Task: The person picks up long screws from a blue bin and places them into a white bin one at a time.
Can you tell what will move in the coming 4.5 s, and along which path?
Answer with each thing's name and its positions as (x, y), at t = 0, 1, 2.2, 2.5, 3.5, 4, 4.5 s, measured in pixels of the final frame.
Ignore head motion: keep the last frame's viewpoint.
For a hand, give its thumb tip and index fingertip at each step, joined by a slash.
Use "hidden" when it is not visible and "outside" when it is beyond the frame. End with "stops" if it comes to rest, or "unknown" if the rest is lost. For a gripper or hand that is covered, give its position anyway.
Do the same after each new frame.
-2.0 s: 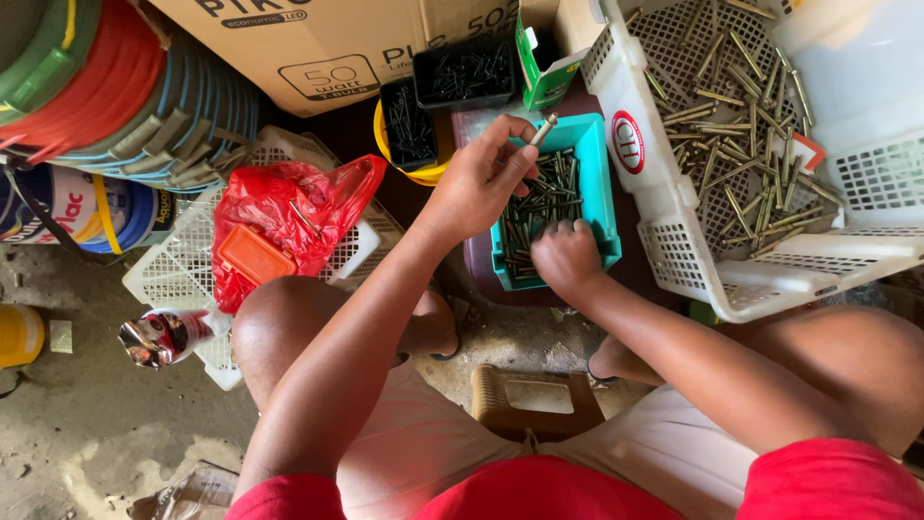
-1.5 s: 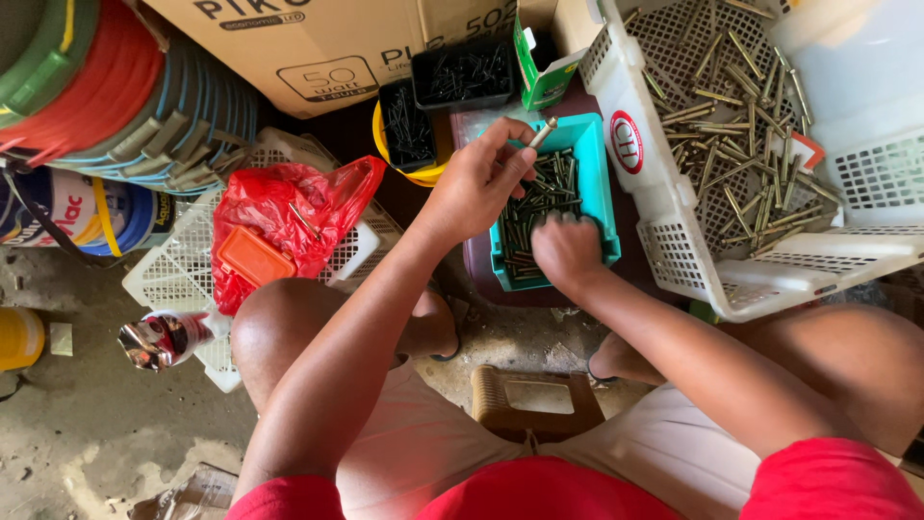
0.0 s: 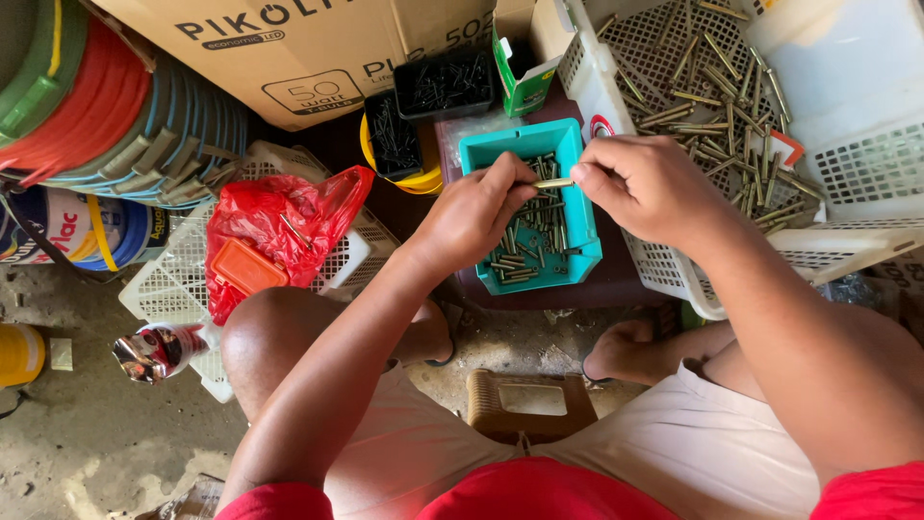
long brass anchor bolt: (552, 183) (548, 177) (550, 177) (548, 179) (730, 133) hidden hidden
left hand: (534, 190)/(530, 180) (527, 186)/(524, 174) (530, 187)/(527, 176) (531, 187)/(530, 178) (526, 163)/(517, 132) (510, 163)/(507, 145) (497, 162)/(492, 152)
right hand: (580, 161)/(593, 187) (578, 153)/(583, 167) (565, 196)/(572, 158) (569, 158)/(583, 189) (734, 108)/(762, 85) (561, 193)/(561, 189) (550, 196)/(551, 187)

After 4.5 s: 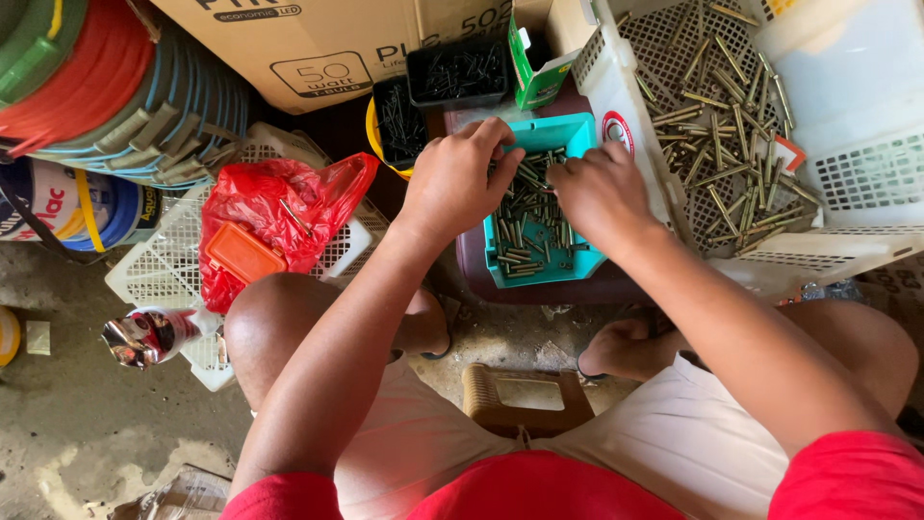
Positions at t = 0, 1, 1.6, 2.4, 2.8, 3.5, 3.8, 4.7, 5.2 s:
long brass anchor bolt: hidden hidden (471, 109) (498, 126) (534, 138) (562, 161) (562, 157) (556, 161) (556, 142)
short brass sleeve: hidden hidden hidden (531, 210) (588, 135) (597, 121) (591, 123) (571, 144) hidden
left hand: (515, 153)/(510, 143) (509, 162)/(501, 156) (481, 118)/(493, 117) (501, 134)/(513, 133) (532, 164)/(540, 157) (550, 181)/(553, 167) (550, 184)/(538, 196) (547, 178)/(549, 162) (544, 162)/(551, 159)
right hand: (559, 191)/(561, 182) (553, 158)/(557, 164) (540, 226)/(538, 209) (532, 224)/(533, 206) (587, 158)/(581, 115) (602, 125)/(592, 102) (590, 132)/(589, 114) (571, 152)/(573, 134) (582, 115)/(559, 117)

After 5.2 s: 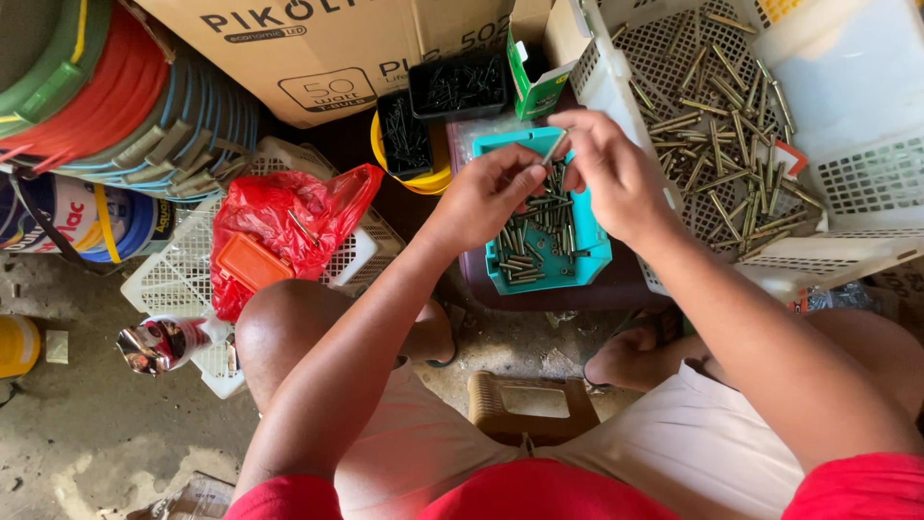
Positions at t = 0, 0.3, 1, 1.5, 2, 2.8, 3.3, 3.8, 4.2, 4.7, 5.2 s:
long brass anchor bolt: (552, 152) (533, 135) (530, 131) (556, 150) (556, 151) (543, 152) (532, 143) stops
short brass sleeve: hidden hidden hidden (589, 114) (585, 119) (546, 146) (535, 139) stops
left hand: (541, 172)/(547, 168) (523, 156)/(531, 154) (519, 151)/(530, 147) (544, 171)/(544, 176) (540, 172)/(541, 178) (536, 167)/(545, 157) (523, 165)/(531, 158) stops
right hand: (574, 125)/(554, 128) (530, 209)/(529, 208) (537, 199)/(529, 172) (587, 124)/(595, 108) (581, 129)/(592, 114) (547, 164)/(553, 160) (556, 162)/(547, 155) (547, 245)/(556, 263) (544, 248)/(550, 264) (538, 234)/(549, 247) (530, 234)/(541, 246)

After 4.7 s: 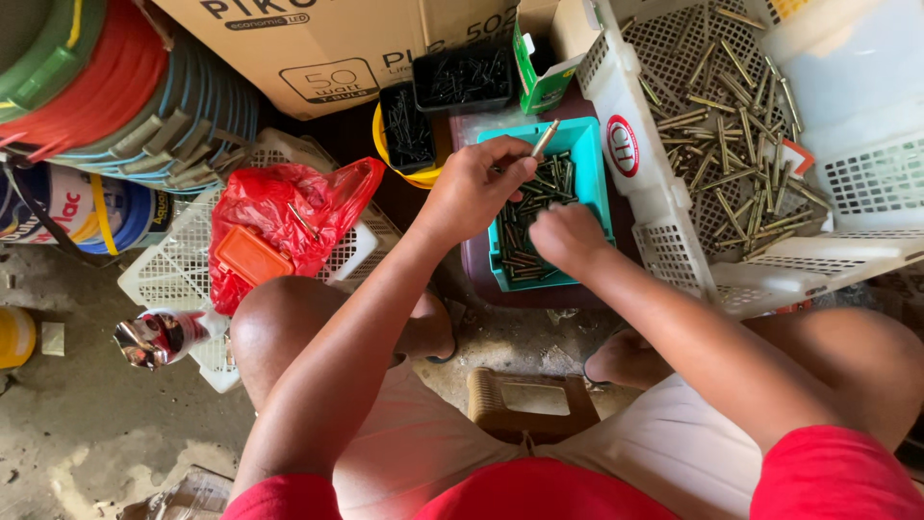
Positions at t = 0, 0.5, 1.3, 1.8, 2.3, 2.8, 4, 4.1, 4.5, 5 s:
long brass anchor bolt: (543, 143) (542, 143) (551, 158) (549, 158) (539, 144) (538, 142) (565, 167) (567, 170) (564, 172) (565, 162)
short brass sleeve: (546, 139) (545, 139) (552, 155) (550, 157) (541, 141) (540, 139) (565, 167) (567, 170) (566, 171) (566, 162)
left hand: (530, 164)/(534, 157) (529, 165)/(537, 158) (534, 173)/(539, 164) (534, 175)/(540, 164) (524, 164)/(529, 154) (525, 163)/(528, 155) (542, 180)/(551, 168) (544, 179)/(555, 167) (545, 181)/(553, 170) (539, 170)/(542, 166)
right hand: (541, 231)/(552, 243) (534, 231)/(545, 242) (573, 144)/(566, 132) (567, 148)/(562, 134) (541, 204)/(543, 201) (543, 230)/(548, 238) (594, 163)/(586, 151) (597, 161)/(587, 153) (591, 161)/(593, 160) (595, 156)/(597, 159)

